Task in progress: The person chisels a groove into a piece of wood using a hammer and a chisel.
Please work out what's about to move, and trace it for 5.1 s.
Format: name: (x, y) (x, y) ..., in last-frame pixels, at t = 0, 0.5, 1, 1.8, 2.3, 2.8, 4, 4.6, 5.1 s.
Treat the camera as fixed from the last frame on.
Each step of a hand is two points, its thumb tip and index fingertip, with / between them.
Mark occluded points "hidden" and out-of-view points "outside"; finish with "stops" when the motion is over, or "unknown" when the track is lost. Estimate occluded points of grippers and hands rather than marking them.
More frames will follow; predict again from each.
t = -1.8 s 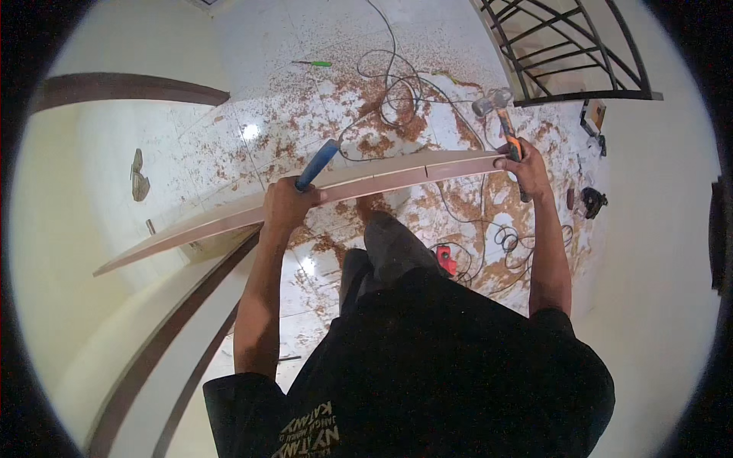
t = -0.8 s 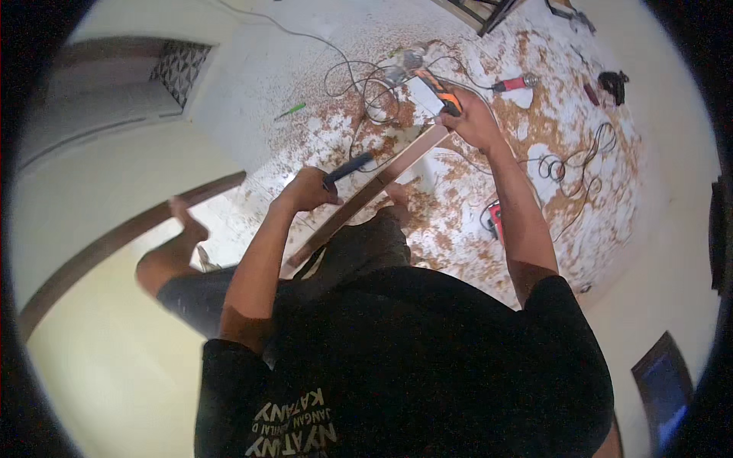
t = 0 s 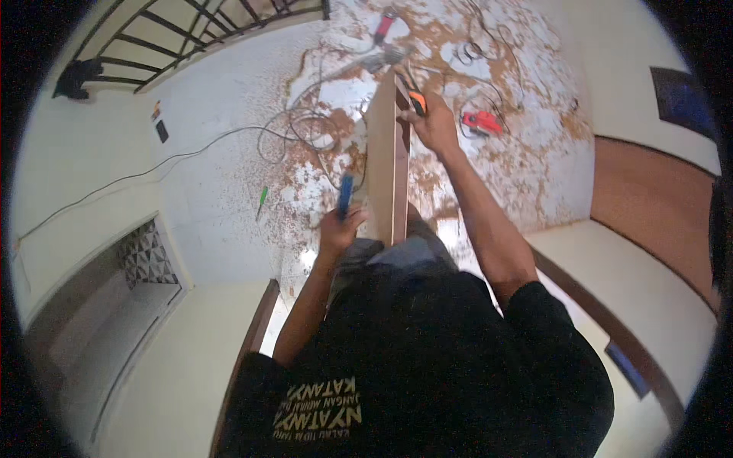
ball-peen hammer with orange and black handle: (410, 89) (427, 141) (448, 186) (487, 251) (503, 256) (456, 279) (464, 280) (464, 278) (469, 333)
chisel with blue handle: (342, 211) (375, 213) (351, 162) (398, 148) (436, 246) (413, 265) (401, 268) (400, 267) (403, 259)
wooden door panel: (393, 166) (391, 168) (394, 182) stops
left hand: (366, 215)/(359, 214) (392, 223)/(379, 221) (362, 155)/(365, 168) (407, 142)/(409, 146) (453, 242)/(441, 240) (429, 266)/(418, 263) (421, 259)/(405, 261) (419, 260)/(405, 260) (423, 240)/(410, 246)
right hand: (403, 115)/(413, 97) (405, 161)/(418, 149) (429, 210)/(439, 206) (462, 264)/(470, 258) (487, 266)/(480, 249) (420, 308)/(439, 304) (436, 302)/(446, 302) (440, 301)/(446, 301) (448, 332)/(458, 318)

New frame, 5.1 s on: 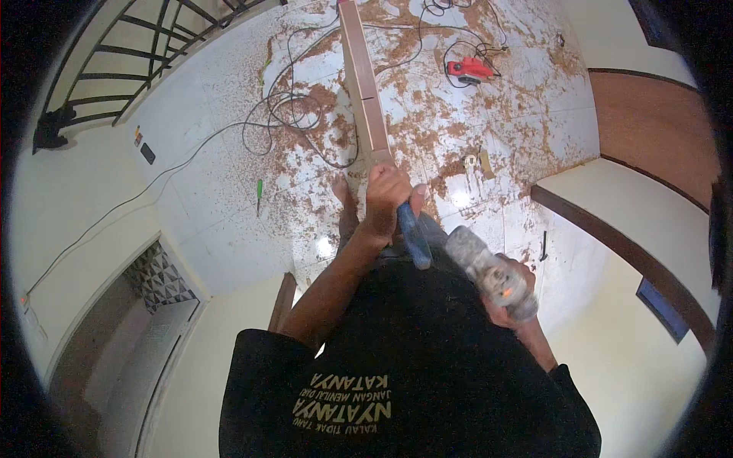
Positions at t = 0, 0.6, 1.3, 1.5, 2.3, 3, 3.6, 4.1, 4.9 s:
ball-peen hammer with orange and black handle: (499, 284) (474, 316) (492, 339) (488, 247) (516, 233) (545, 107) (543, 64) (539, 80) (531, 79)
chisel with blue handle: (402, 212) (399, 190) (400, 180) (397, 187) (413, 203) (452, 125) (348, 45) (352, 39) (344, 38)
left hand: (420, 184)/(407, 195) (415, 168)/(404, 179) (419, 160)/(406, 169) (414, 169)/(402, 175) (431, 197)/(420, 192) (460, 133)/(457, 120) (367, 35)/(367, 47) (372, 27)/(369, 41) (360, 27)/(358, 38)
right hand: (474, 288)/(483, 268) (462, 315)/(479, 300) (467, 302)/(480, 287) (470, 274)/(472, 256) (498, 249)/(497, 264) (503, 131)/(506, 121) (514, 84)/(509, 75) (505, 105)/(507, 97) (494, 108)/(498, 101)

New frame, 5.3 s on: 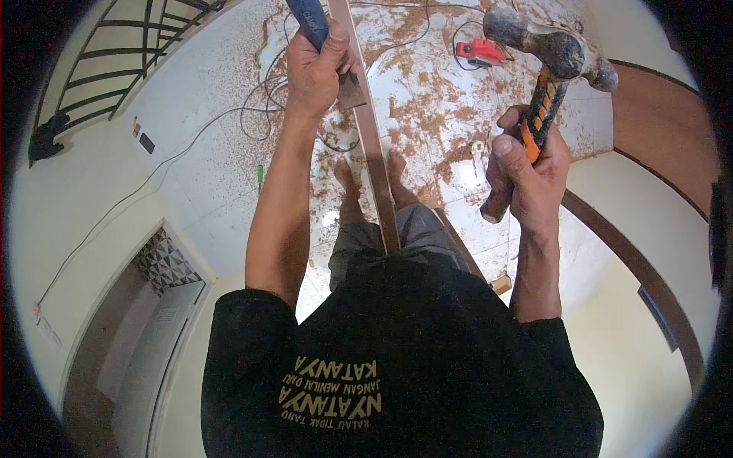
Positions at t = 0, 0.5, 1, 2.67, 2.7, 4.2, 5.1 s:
ball-peen hammer with orange and black handle: (545, 102) (543, 101) (540, 99) (517, 12) (507, 8) (571, 142) (555, 90)
chisel with blue handle: (323, 42) (327, 42) (328, 44) (370, 46) (365, 51) (479, 163) (463, 122)
left hand: (340, 28)/(339, 46) (346, 27)/(342, 48) (345, 26)/(345, 45) (397, 53)/(382, 51) (393, 56)/(378, 54) (482, 175)/(481, 162) (490, 121)/(471, 119)
right hand: (492, 139)/(502, 123) (490, 136)/(501, 120) (487, 136)/(498, 120) outside/(534, 18) (513, 4)/(529, 24) (537, 172)/(539, 148) (523, 111)/(528, 112)

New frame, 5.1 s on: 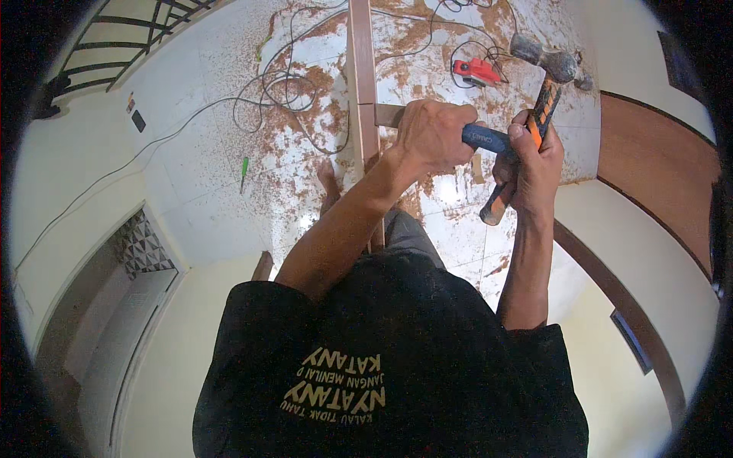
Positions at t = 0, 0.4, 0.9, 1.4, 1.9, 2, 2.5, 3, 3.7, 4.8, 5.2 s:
ball-peen hammer with orange and black handle: (544, 108) (545, 104) (545, 100) (633, 230) (604, 204) (640, 258) (563, 203) (558, 160) (553, 131) (544, 207) (563, 208)
chisel with blue handle: (452, 131) (454, 130) (455, 127) (451, 121) (432, 118) (436, 116) (427, 188) (453, 155) (454, 136) (444, 137) (428, 137)
left hand: (479, 133)/(461, 129) (472, 130)/(462, 126) (470, 131)/(464, 123) (463, 129)/(454, 120) (455, 121)/(446, 118) (457, 118)/(445, 117) (450, 193)/(442, 187) (470, 158)/(464, 154) (468, 140)/(460, 135) (457, 143)/(445, 138) (453, 141)/(438, 137)
right hand: (512, 124)/(516, 126) (513, 121)/(517, 123) (517, 114)/(518, 120) (583, 211)/(566, 214) (583, 223)/(562, 235) (560, 233)/(554, 237) (534, 226)/(527, 204) (511, 180)/(519, 172) (509, 150)/(518, 145) (543, 232)/(537, 236) (531, 224)/(522, 220)

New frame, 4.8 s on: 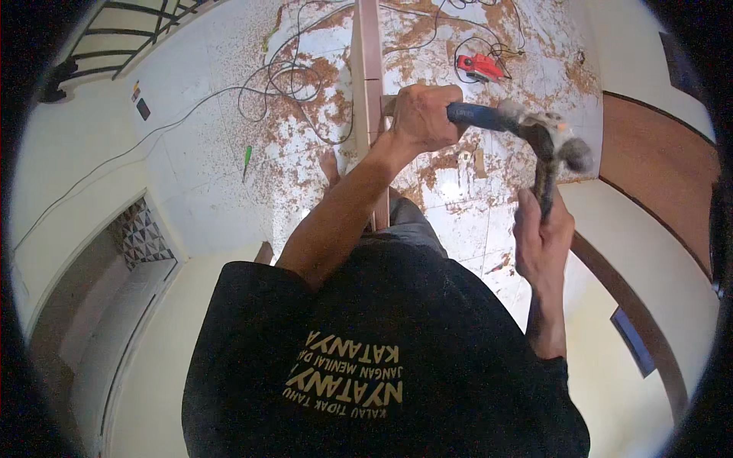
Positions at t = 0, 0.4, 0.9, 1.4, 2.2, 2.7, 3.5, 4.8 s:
ball-peen hammer with orange and black handle: (546, 172) (566, 172) (543, 179) (565, 133) (556, 130) (554, 127) (541, 197) (608, 195)
chisel with blue handle: (446, 111) (429, 111) (438, 163) (475, 116) (461, 135) (460, 133) (456, 144) (457, 134)
left hand: (459, 117)/(446, 112) (454, 115)/(439, 111) (454, 169)/(449, 163) (490, 121)/(476, 114) (477, 140)/(471, 131) (473, 139)/(467, 131) (462, 146)/(458, 141) (468, 139)/(460, 133)
right hand: (547, 196)/(542, 203) (535, 188)/(526, 188) (525, 220)/(514, 177) (524, 157)/(537, 129) (509, 137)/(523, 131) (508, 135)/(521, 131) (533, 217)/(540, 218) (592, 202)/(574, 203)

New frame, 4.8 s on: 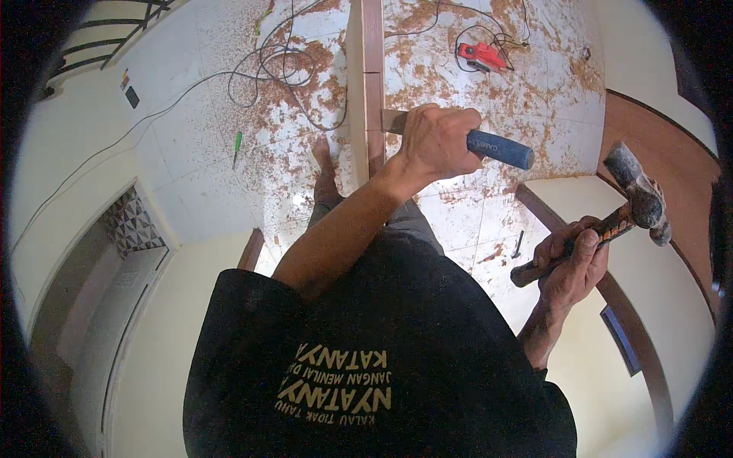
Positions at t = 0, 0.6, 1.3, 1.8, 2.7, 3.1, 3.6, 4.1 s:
ball-peen hammer with orange and black handle: (613, 224) (610, 213) (603, 231) (555, 203) (582, 184) (565, 140) (554, 130) (525, 97)
chisel with blue handle: (459, 137) (461, 130) (449, 138) (447, 131) (300, 19) (353, 6) (363, 35) (330, 76)
left hand: (470, 144)/(462, 137) (474, 143)/(469, 129) (465, 144)/(456, 136) (459, 137)/(452, 131) (379, 20)/(366, 40) outside (401, 13)/(383, 8) (363, 89)/(342, 91)
right hand: (595, 231)/(576, 227) (588, 221)/(570, 221) (583, 235)/(562, 244) (543, 226)/(538, 226) (567, 187)/(552, 200) (552, 150)/(540, 162) (536, 143)/(527, 159) (505, 115)/(504, 131)

